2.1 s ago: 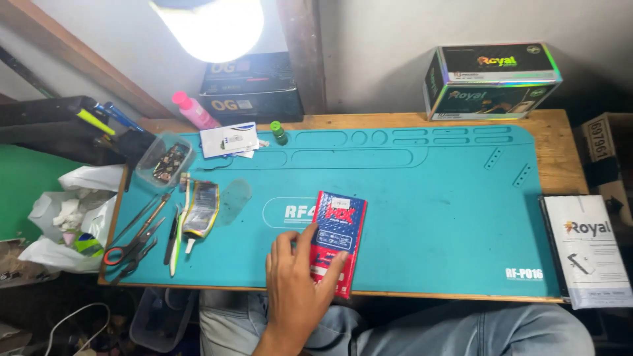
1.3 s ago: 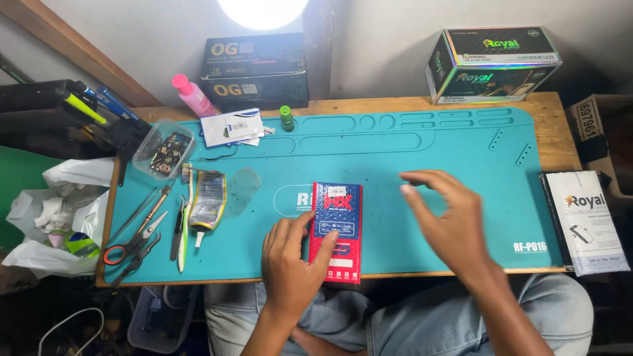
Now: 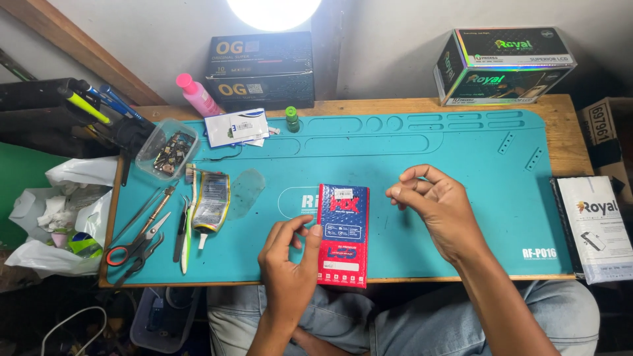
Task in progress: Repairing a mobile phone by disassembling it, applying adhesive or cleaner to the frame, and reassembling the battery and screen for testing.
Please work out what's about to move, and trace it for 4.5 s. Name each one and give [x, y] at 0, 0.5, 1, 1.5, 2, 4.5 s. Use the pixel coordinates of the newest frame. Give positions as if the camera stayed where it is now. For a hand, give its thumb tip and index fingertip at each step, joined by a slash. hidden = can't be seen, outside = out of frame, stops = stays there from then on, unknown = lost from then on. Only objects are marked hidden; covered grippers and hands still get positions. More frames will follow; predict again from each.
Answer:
left hand: [322, 232]/[316, 221] [377, 234]/[387, 215] [374, 234]/[377, 222] [301, 223]/[302, 217] [287, 226]/[289, 221] outside
right hand: [395, 194]/[397, 187] [399, 228]/[400, 207] [392, 237]/[386, 212] [405, 208]/[405, 194] [407, 204]/[404, 197] unknown

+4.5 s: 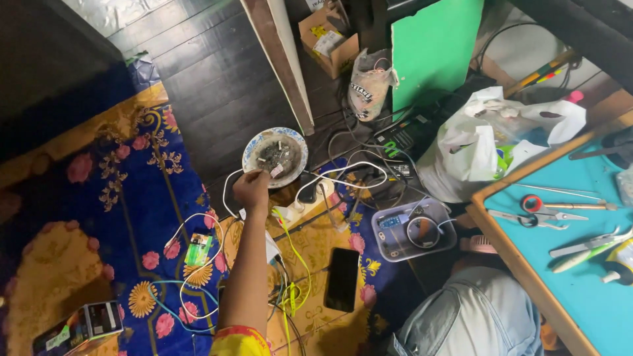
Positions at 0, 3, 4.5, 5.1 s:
patterned bowl with ash: [275, 157] [411, 171] outside outside
left hand: [268, 172]/[262, 168] [372, 197]/[363, 198] outside outside

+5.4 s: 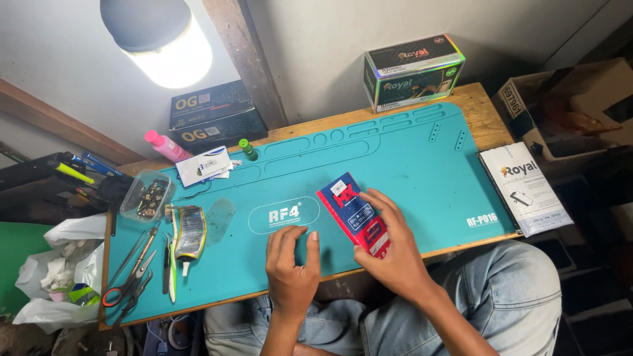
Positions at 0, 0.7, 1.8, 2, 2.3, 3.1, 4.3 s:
red and blue HX LCD pouch: [356, 218] [393, 201] [361, 219] [384, 201] [539, 110] [472, 99] [478, 109]
white Royal LCD pouch: [525, 188] [525, 188] [525, 188] [525, 188] [525, 188] [525, 188] [466, 195]
left hand: [314, 237]/[307, 230] [312, 235]/[307, 230] [346, 244]/[346, 234] [346, 234]/[339, 221] [336, 228]/[327, 216] [324, 229]/[312, 221] [344, 230]/[337, 220]
right hand: [363, 247]/[362, 195] [419, 166]/[367, 174] [366, 223]/[378, 202] [400, 214]/[410, 186] [525, 127]/[562, 97] [488, 114]/[504, 89] [450, 203]/[476, 162]

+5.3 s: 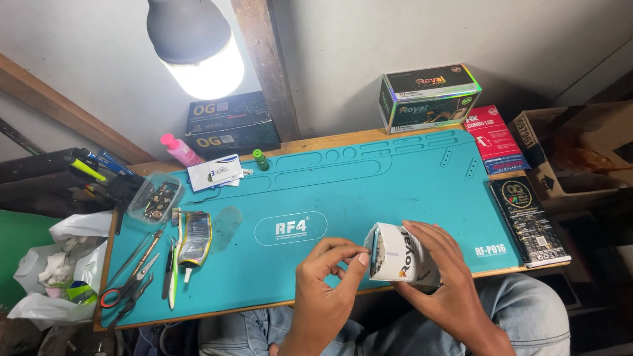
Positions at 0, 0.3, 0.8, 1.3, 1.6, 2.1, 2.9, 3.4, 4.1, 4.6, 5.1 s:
white Royal LCD pouch: [404, 255] [400, 252] [421, 244] [416, 243] [447, 181] [450, 185] stops
black OG LCD pouch: [527, 221] [527, 221] [527, 221] [527, 221] [527, 221] [523, 206] [373, 248] [342, 258] [352, 235] [325, 235] [321, 233]
opened phone with exposed battery: hidden hidden hidden hidden hidden hidden hidden hidden [251, 232] [282, 245] [323, 243]
left hand: [363, 261]/[369, 254] [374, 258]/[374, 257] [367, 231]/[372, 234] [382, 228]/[384, 231] [363, 240]/[365, 238] [307, 254]/[305, 252] [351, 262]/[352, 226] [310, 261]/[313, 247] [196, 234]/[221, 227] [232, 220]/[250, 229] [284, 209]/[298, 224]
right hand: [395, 286]/[406, 226] [399, 281]/[405, 226] [419, 274]/[426, 218] [419, 269]/[416, 216] [428, 196]/[461, 166] [508, 220]/[555, 202] [371, 269]/[383, 218] [347, 279]/[341, 228] [357, 260]/[352, 207] [335, 254]/[340, 217] [360, 224]/[354, 211]

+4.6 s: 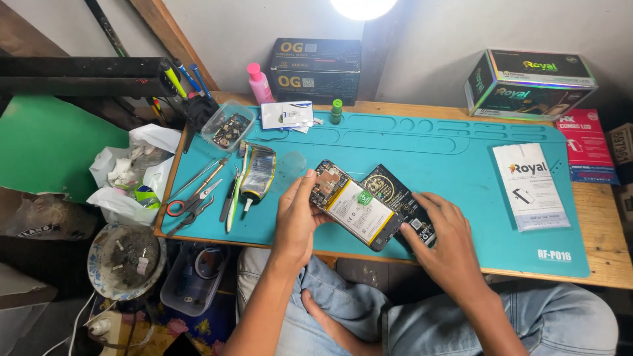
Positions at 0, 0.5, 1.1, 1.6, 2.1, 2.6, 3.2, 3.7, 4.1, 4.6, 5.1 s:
opened phone with exposed battery: [354, 206] [392, 214] [399, 201] [399, 198] [403, 194] [407, 191] [426, 227] [422, 242] [423, 240] [419, 244] [426, 247]
left hand: [311, 170]/[325, 183] [359, 171]/[369, 190] [383, 203]/[378, 192] [386, 211]/[384, 197] [391, 215]/[387, 197] [394, 213]/[389, 196] [407, 224]/[402, 200] [411, 219]/[413, 205] [429, 230]/[432, 220] [424, 233]/[425, 229] [416, 220]/[420, 211]
right hand: [402, 227]/[414, 192] [442, 202]/[431, 189] [389, 220]/[405, 191] [420, 194]/[414, 175] [423, 194]/[420, 177] [429, 192]/[422, 172] [444, 222]/[435, 202] [433, 244]/[433, 214] [433, 246]/[436, 214] [427, 247]/[428, 214] [443, 234]/[434, 223]

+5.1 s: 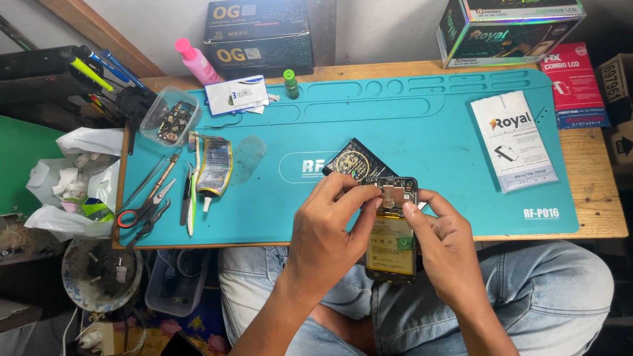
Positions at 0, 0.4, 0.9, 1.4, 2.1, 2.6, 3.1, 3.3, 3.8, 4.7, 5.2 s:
opened phone with exposed battery: [392, 229] [395, 229] [396, 230] [396, 229] [398, 207] [381, 187] [381, 187] [377, 179] stops
small clear lidded plastic container: hidden hidden hidden hidden hidden hidden hidden hidden outside [573, 283] [430, 200]
tiny black phone component: hidden hidden hidden hidden [336, 182] [325, 197] [336, 193] hidden hidden [375, 203] hidden
left hand: [373, 203]/[376, 193] [371, 201]/[375, 193] [370, 203]/[375, 198] [373, 203]/[375, 196] [336, 186]/[336, 177] [335, 200]/[334, 189] [336, 202]/[339, 186] [348, 216]/[349, 195] [400, 231]/[406, 223] [461, 264]/[461, 226] [385, 193]/[382, 166]
right hand: [411, 211]/[403, 198] [411, 211]/[402, 199] [405, 211]/[400, 198] [402, 211]/[399, 199] [400, 206]/[407, 169] [382, 198]/[385, 157] [385, 200]/[391, 164] [444, 217]/[451, 189] outside [464, 286]/[539, 239] [426, 167]/[384, 164]

